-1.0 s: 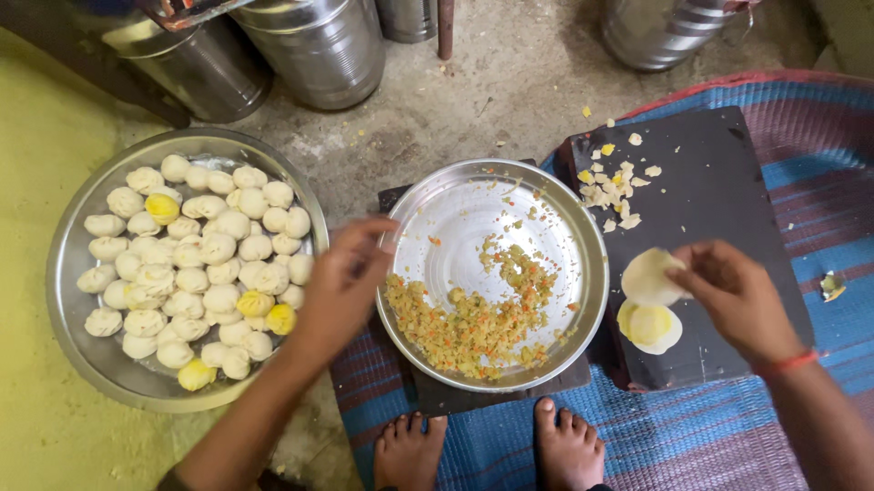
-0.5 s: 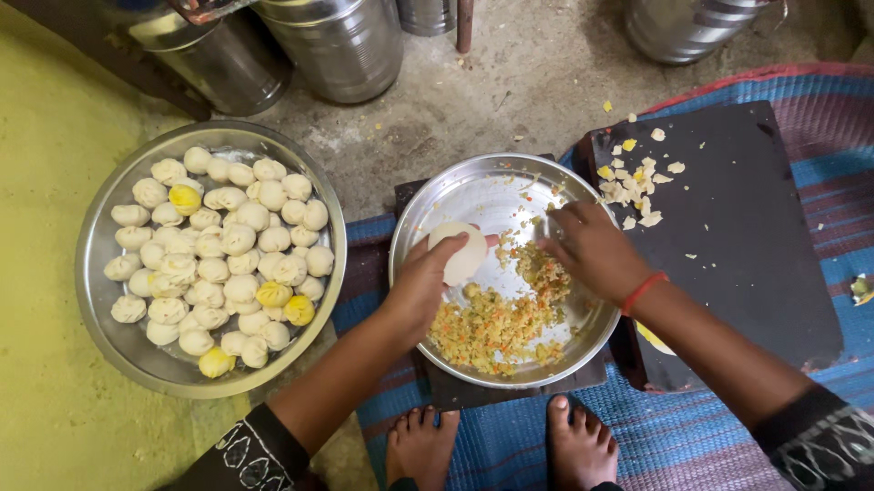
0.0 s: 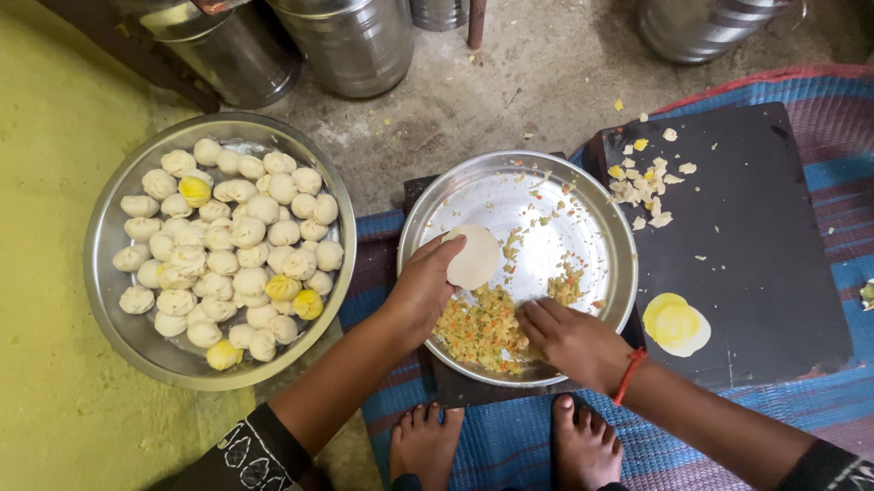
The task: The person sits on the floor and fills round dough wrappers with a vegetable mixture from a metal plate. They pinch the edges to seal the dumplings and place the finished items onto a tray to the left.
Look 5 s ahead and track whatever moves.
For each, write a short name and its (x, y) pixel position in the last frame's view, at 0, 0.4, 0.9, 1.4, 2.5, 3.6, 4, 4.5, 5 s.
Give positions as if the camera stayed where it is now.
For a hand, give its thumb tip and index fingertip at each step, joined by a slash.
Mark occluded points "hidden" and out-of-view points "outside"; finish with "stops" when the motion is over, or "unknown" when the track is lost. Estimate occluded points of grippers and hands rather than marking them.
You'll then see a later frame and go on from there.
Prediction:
round white dough wrapper: (472, 256) (476, 256) (500, 271) (514, 282) (523, 277) (530, 282) (529, 286) (534, 278) (540, 272)
portion of vegetable filling: hidden (534, 290) (551, 257) (522, 276) (527, 278) (533, 279) (531, 285) (534, 274) (541, 267)
left hand: (460, 238)/(471, 236) (458, 239)/(471, 234) (481, 250)/(499, 251) (504, 258)/(527, 263) (524, 268)/(537, 264) (539, 277)/(546, 269) (536, 281)/(545, 269) (536, 276)/(548, 264) (534, 267)/(539, 248)
right hand: (537, 339)/(518, 307) (538, 323)/(522, 289) (555, 269)/(547, 250) (537, 291)/(526, 261) (557, 288)/(552, 276) (552, 283)/(557, 269) (551, 286)/(553, 278) (557, 283)/(561, 275) (562, 270)/(567, 263)

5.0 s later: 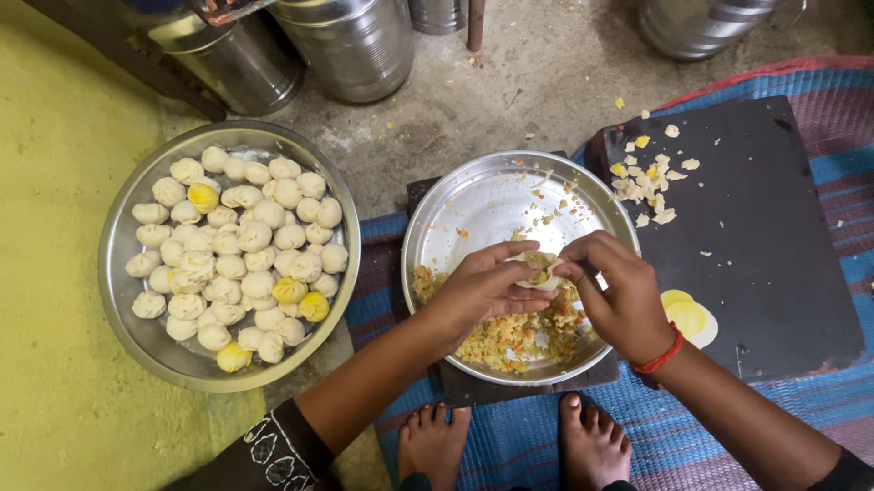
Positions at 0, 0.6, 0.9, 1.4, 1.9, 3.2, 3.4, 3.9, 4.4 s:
left hand: (532, 267)/(538, 247) (534, 279)/(546, 263) (527, 267)/(540, 256) (536, 276)/(548, 261) (532, 271)/(543, 258) (506, 231)/(541, 275) (503, 229)/(543, 256) (495, 227)/(546, 249) (497, 225)/(545, 238)
right hand: (559, 269)/(564, 262) (553, 284)/(555, 259) (564, 275)/(562, 267) (553, 285)/(554, 273) (551, 279)/(551, 265) (537, 280)/(537, 271) (533, 285)/(539, 268) (540, 281)/(538, 270) (544, 271)/(541, 260)

